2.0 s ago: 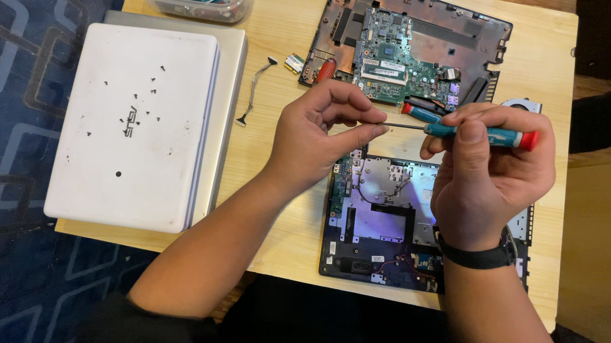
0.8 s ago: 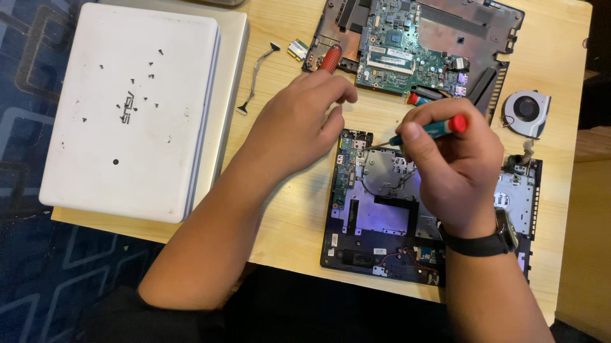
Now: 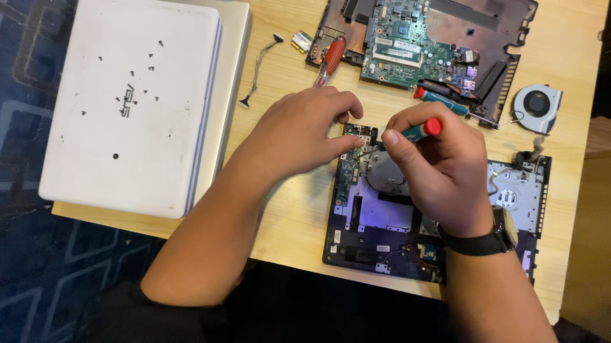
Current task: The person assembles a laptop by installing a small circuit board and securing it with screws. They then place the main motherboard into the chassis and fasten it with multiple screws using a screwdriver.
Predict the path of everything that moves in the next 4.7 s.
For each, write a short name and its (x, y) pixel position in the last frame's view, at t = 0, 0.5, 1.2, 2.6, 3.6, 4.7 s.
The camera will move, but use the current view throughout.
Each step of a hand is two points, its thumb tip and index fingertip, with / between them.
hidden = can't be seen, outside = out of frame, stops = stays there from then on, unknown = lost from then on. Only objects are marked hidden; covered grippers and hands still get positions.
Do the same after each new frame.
teal screwdriver with red cap: (411, 134) (401, 141) hidden hidden (386, 158) hidden
right hand: (388, 131)/(394, 137) (373, 145)/(386, 140) (356, 145)/(387, 157) (368, 158)/(373, 164) (384, 172)/(349, 150) (368, 157)/(376, 153)

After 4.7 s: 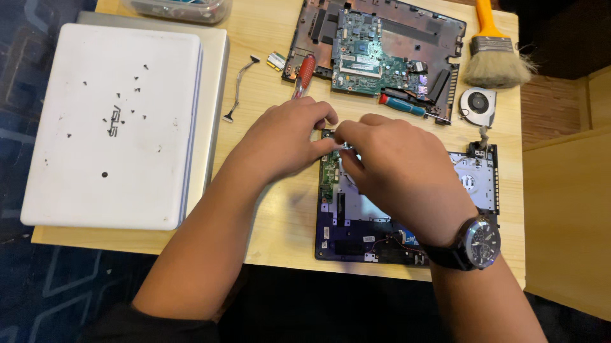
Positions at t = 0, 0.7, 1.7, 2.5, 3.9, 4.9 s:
teal screwdriver with red cap: hidden hidden (430, 242) (392, 284) (404, 189) (376, 164)
tiny black screw: (69, 135) (69, 135) (63, 135) (314, 257) (344, 175) (317, 183)
left hand: (337, 146)/(333, 126) (331, 144)/(335, 129) (42, 139)/(48, 137) (317, 275)/(302, 260) (342, 227)/(333, 175) (341, 217)/(328, 178)
right hand: (347, 155)/(353, 151) (345, 150)/(350, 159) (421, 223)/(429, 228) (390, 284)/(404, 289) (385, 182)/(397, 170) (367, 167)/(362, 160)

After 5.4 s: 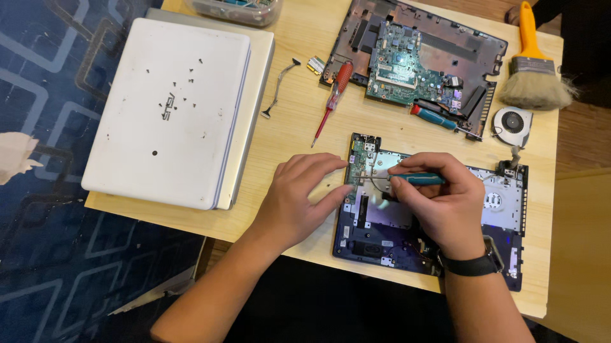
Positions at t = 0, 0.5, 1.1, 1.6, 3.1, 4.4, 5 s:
teal screwdriver with red cap: (406, 178) (435, 165) (450, 156) (425, 167) (435, 176) (408, 177) (398, 170)
tiny black screw: (328, 186) hidden hidden (393, 138) (397, 139) (363, 167) hidden
left hand: (346, 189)/(346, 164) (309, 197)/(313, 184) (370, 103)/(374, 110) (389, 131)/(388, 142) (394, 133)/(397, 142) (353, 92)/(361, 96) (370, 101)/(372, 112)
right hand: (392, 181)/(406, 163) (423, 158)/(437, 149) (440, 148)/(453, 140) (419, 178)/(429, 177) (430, 176)/(448, 182) (397, 167)/(400, 164) (386, 162)/(384, 161)

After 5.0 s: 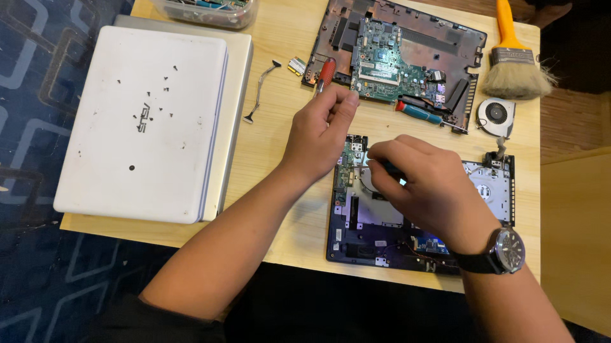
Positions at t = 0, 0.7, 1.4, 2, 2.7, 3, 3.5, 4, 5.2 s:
teal screwdriver with red cap: (387, 167) hidden hidden hidden hidden hidden hidden hidden (446, 229)
left hand: (354, 98)/(357, 109) (344, 91)/(349, 101) (344, 91)/(349, 103) (344, 90)/(346, 103) (343, 90)/(346, 103) (344, 91)/(348, 102) (345, 91)/(348, 100) (345, 91)/(350, 100) (94, 116)/(92, 103)
right hand: (374, 159)/(372, 159) (356, 166)/(375, 162) (360, 159)/(380, 162) (360, 164)/(374, 167) (361, 157)/(380, 168) (360, 161)/(378, 167) (366, 168)/(365, 168) (367, 170)/(373, 178) (435, 225)/(445, 223)

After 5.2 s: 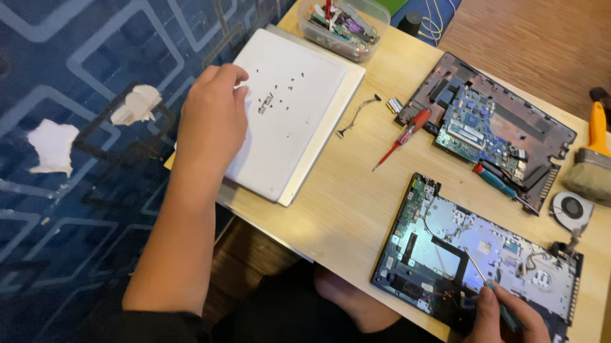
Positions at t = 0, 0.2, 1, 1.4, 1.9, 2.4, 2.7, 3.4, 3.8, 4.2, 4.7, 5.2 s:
teal screwdriver with red cap: (496, 295) (489, 292) (503, 299) (510, 300) (489, 280) (449, 273) (446, 272) (444, 268) stops
tiny black screw: (259, 100) (259, 100) hidden hidden hidden (424, 231) (419, 231) stops
left hand: (240, 90)/(244, 80) (247, 94)/(249, 88) (254, 96)/(252, 104) (256, 96)/(257, 96) (399, 209)/(394, 189) (416, 232)/(414, 209) (414, 235)/(411, 209) (419, 229)/(418, 209) (417, 230)/(419, 210) (413, 231)/(425, 220) stops
right hand: (486, 287)/(496, 289) (483, 285)/(490, 287) (496, 289)/(505, 295) (507, 292)/(513, 296) (481, 273)/(494, 275) (443, 270)/(453, 274) (438, 269)/(448, 273) (436, 267)/(446, 271) (436, 268)/(445, 271) (437, 266)/(445, 270) stops

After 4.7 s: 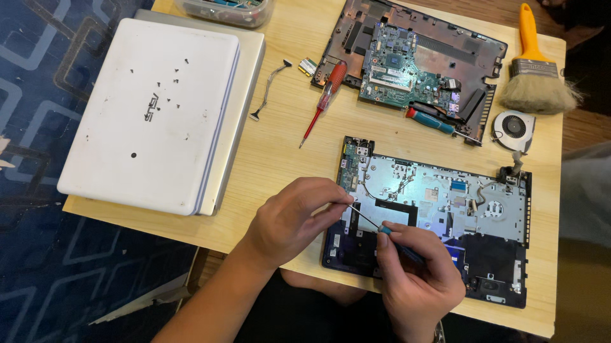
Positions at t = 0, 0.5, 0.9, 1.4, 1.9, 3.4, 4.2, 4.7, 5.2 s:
teal screwdriver with red cap: (390, 233) (392, 232) (391, 230) (389, 228) (385, 227) (376, 229) stops
left hand: (345, 206)/(342, 194) (342, 209)/(347, 195) (319, 213)/(316, 193) (325, 229)/(336, 201) (321, 223)/(333, 202) (320, 225)/(334, 203) (315, 217)/(335, 200) stops
right hand: (384, 235)/(391, 238) (385, 234)/(393, 235) (386, 231)/(393, 232) (383, 227)/(393, 227) (379, 226)/(387, 226) (369, 230)/(377, 235) (377, 230)/(382, 235) stops

